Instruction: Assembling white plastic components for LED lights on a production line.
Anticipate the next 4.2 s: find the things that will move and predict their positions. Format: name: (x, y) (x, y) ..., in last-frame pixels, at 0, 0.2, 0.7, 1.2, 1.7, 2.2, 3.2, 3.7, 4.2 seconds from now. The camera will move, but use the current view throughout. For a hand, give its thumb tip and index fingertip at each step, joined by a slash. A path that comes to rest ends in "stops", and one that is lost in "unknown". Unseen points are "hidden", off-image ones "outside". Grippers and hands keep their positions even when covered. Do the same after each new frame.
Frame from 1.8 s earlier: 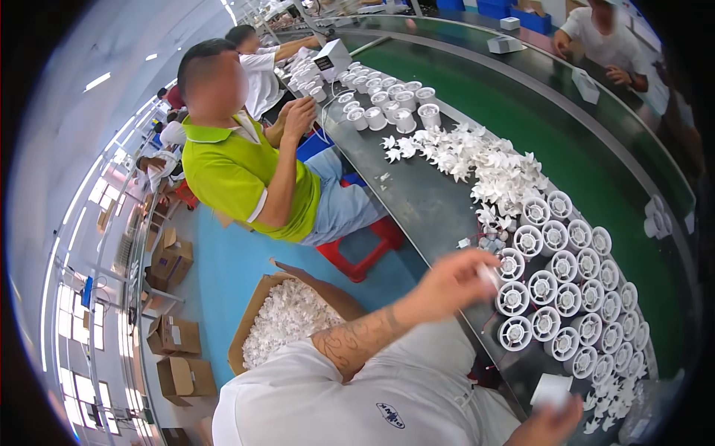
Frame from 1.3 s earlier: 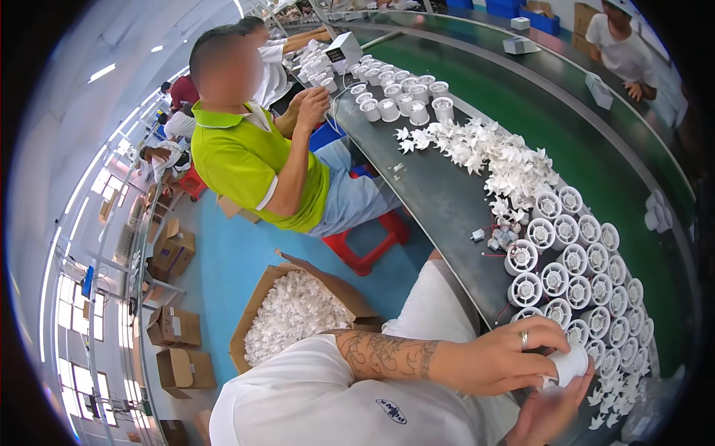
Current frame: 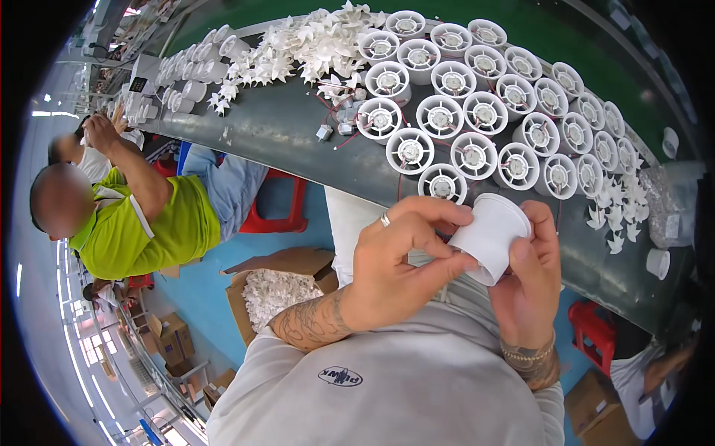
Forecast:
white cylindrical fan housing: (489, 236) (497, 234) (493, 273) (644, 288) hidden hidden hidden hidden hidden
white plastic fan blade: hidden hidden hidden hidden hidden (273, 79) (277, 88) (279, 83) (317, 120)
left hand: (465, 263)/(444, 253) (473, 260)/(453, 247) (494, 297)/(510, 258) (302, 120)/(295, 109) (297, 83)/(284, 66) (285, 81)/(273, 75) (290, 96)/(285, 81) (289, 86)/(278, 81) (323, 120)/(320, 114)
right hand: (520, 236)/(515, 206) (527, 231)/(519, 204) (512, 273)/(503, 248) (639, 298)/(652, 294) (597, 232)/(622, 217) (585, 225)/(603, 211) (607, 236)/(613, 231) (604, 241)/(615, 233) (544, 180)/(568, 151)

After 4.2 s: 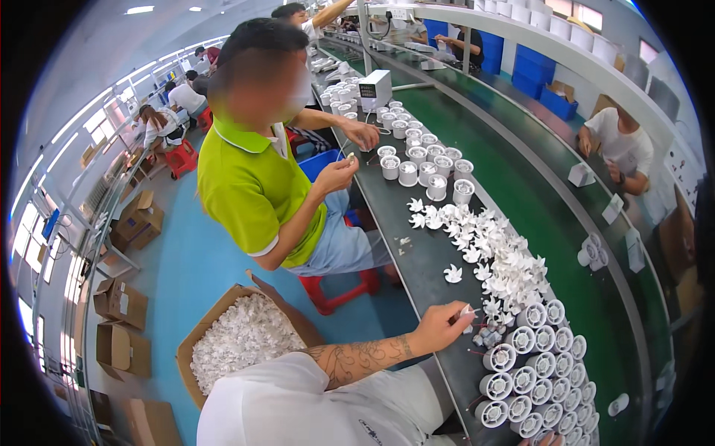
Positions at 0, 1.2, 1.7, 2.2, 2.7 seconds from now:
right hand: (530, 436)/(554, 428) outside unknown

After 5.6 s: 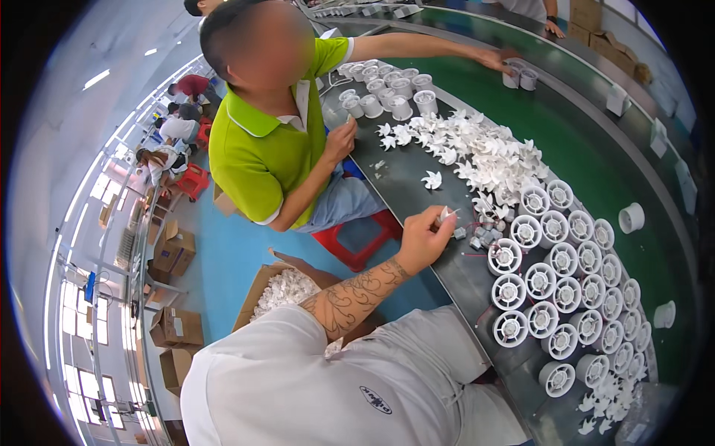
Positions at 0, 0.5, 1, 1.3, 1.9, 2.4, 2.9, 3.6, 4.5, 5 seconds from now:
white plastic fan blade: (448, 215) (441, 205) (452, 206) (448, 217) (436, 230) (437, 231) (439, 225) stops
white cylindrical fan housing: (631, 217) (631, 217) (631, 217) (631, 217) (624, 205) (650, 262) (640, 307) stops
white cylindrical fan housing: (665, 314) (665, 314) (665, 314) (665, 314) (665, 314) hidden hidden (632, 259) (625, 264) (625, 267)
left hand: (451, 217)/(447, 215) (446, 207)/(443, 207) (455, 208)/(456, 209) (449, 217)/(449, 213) (438, 228)/(440, 224) (439, 230)/(442, 225) (442, 226)/(444, 220) stops

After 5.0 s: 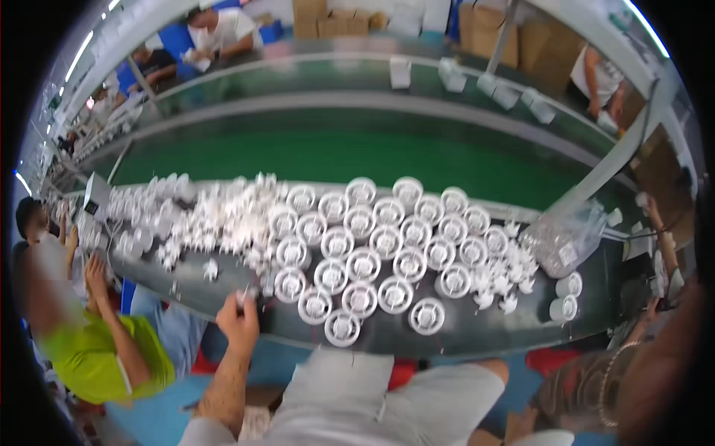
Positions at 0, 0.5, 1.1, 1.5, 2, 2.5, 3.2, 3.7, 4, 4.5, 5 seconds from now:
white plastic fan blade: (244, 297) (237, 294) (235, 294) (239, 292) (424, 394) (439, 399) (441, 400) (443, 403) (442, 402) (439, 400) (437, 398)
white cylindrical fan housing: (427, 317) (427, 317) (427, 317) (433, 310) (444, 360) (450, 385) (455, 387) (458, 389) (452, 384) (439, 371) (440, 378)
left hand: (252, 296)/(251, 293) (241, 295)/(243, 297) (237, 297)/(234, 295) (242, 292)/(240, 290) (403, 387)/(415, 381) (429, 401)/(428, 394) (435, 401)/(427, 397) (440, 401)/(425, 396) (443, 397)/(440, 377) (434, 392)/(440, 345) (430, 409)/(444, 351)

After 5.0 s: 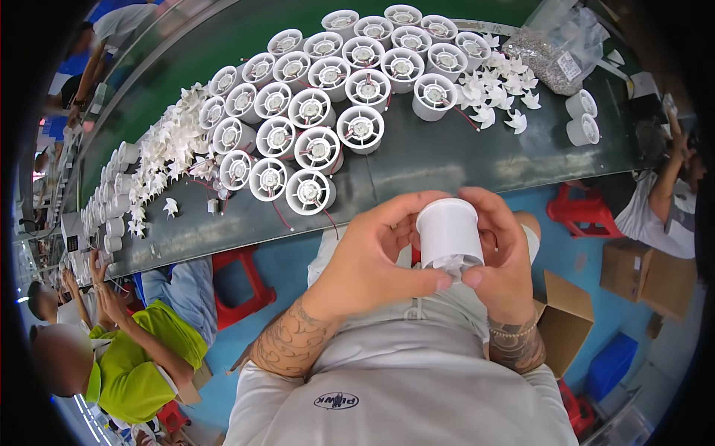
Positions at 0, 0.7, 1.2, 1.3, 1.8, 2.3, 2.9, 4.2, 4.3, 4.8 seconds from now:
white cylindrical fan housing: (449, 235) (452, 259) (450, 234) (448, 230) (447, 244) (544, 168) (583, 98) (595, 107) stops
white cylindrical fan housing: (471, 48) (471, 48) (471, 48) (471, 48) (471, 48) (471, 48) (471, 48) (467, 171) (467, 171) (469, 208)
white plastic fan blade: (170, 207) (170, 207) (170, 207) (170, 207) (170, 207) (170, 207) (170, 207) (184, 233) (245, 252) (442, 254)
left hand: (446, 286)/(444, 196) (448, 300)/(449, 216) (447, 271)/(449, 197) (443, 269)/(442, 190) (427, 268)/(437, 214) (397, 257)/(411, 216) (194, 240)/(192, 231) (157, 238)/(167, 216) (221, 258)/(222, 214) (431, 272)/(438, 240)
right hand: (457, 278)/(464, 190) (449, 289)/(467, 213) (452, 261)/(463, 188) (449, 265)/(457, 182) (470, 244)/(451, 206) (530, 183)/(553, 163) (578, 102)/(590, 84) (454, 191)/(470, 165) (455, 190)/(468, 166) (505, 194)/(486, 178)

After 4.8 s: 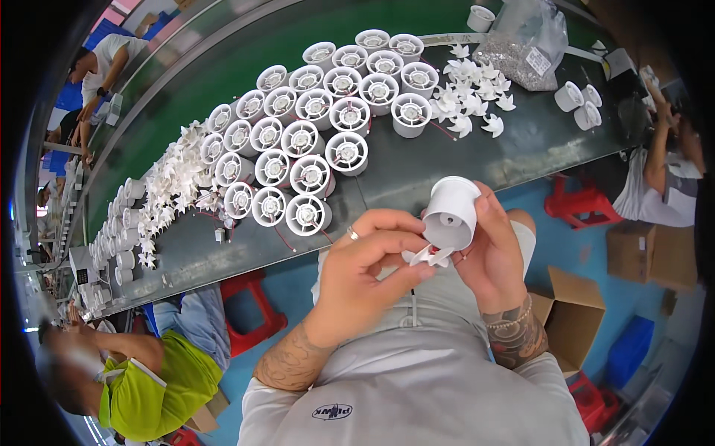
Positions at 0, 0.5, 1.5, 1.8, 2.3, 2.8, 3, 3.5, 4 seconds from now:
white cylindrical fan housing: (451, 212) (452, 233) (442, 253) (439, 251) (558, 112) (567, 108) stops
white plastic fan blade: (430, 256) (451, 256) (437, 276) hidden hidden hidden hidden hidden hidden
white cylindrical fan housing: (480, 18) (480, 18) (480, 18) (480, 18) (480, 18) (425, 18) (402, 22) (420, 8) (431, 171)
left hand: (422, 275)/(424, 244) (429, 259)/(438, 245) (427, 281)/(432, 226) (440, 279)/(438, 226) (227, 258)/(221, 244) (214, 234)/(191, 223) (209, 244)/(192, 235) (205, 234)/(188, 226) (184, 228)/(176, 230)
right hand: (484, 195)/(467, 183) (484, 218)/(466, 203) (469, 235)/(459, 225) (464, 239)/(452, 223) (564, 126)/(568, 112) (439, 26)/(443, 14) (418, 28)/(428, 21) (439, 9)/(449, 1) (432, 204)/(446, 183)

